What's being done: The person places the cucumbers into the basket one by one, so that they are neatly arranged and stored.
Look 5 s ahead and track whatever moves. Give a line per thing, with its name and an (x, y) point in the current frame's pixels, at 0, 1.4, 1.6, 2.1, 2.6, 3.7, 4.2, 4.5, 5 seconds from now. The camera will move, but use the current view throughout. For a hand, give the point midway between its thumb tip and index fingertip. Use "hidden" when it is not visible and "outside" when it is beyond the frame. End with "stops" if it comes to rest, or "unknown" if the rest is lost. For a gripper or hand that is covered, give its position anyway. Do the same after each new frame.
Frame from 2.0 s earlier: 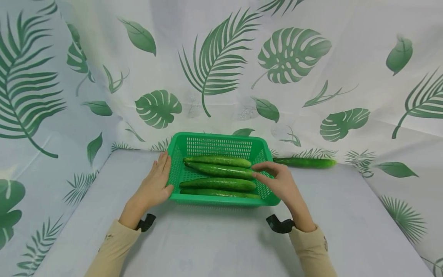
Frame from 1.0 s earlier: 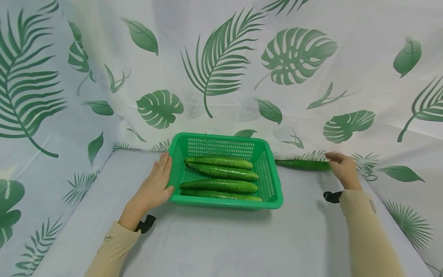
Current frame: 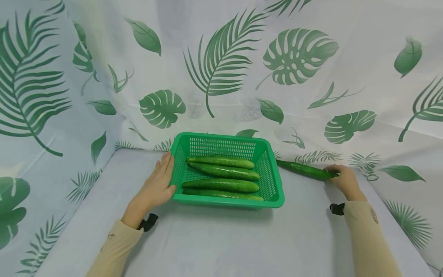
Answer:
long green cucumber: (307, 171) (320, 194) (320, 195) (320, 195) hidden (318, 147) (271, 144) (239, 160) (224, 184)
right hand: (333, 175) (344, 196) (347, 196) (344, 200) unknown

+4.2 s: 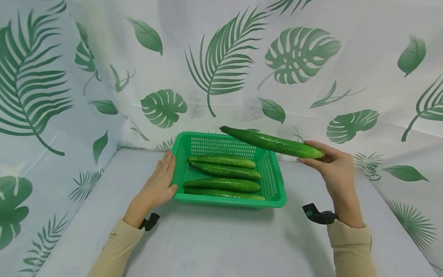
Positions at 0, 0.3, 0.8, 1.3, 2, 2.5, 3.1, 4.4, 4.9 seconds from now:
long green cucumber: (273, 143) (240, 160) (226, 183) (227, 190) (223, 192) stops
right hand: (310, 151) (278, 164) (259, 183) (257, 189) (256, 190) (243, 190) (238, 192) (251, 194) (252, 194)

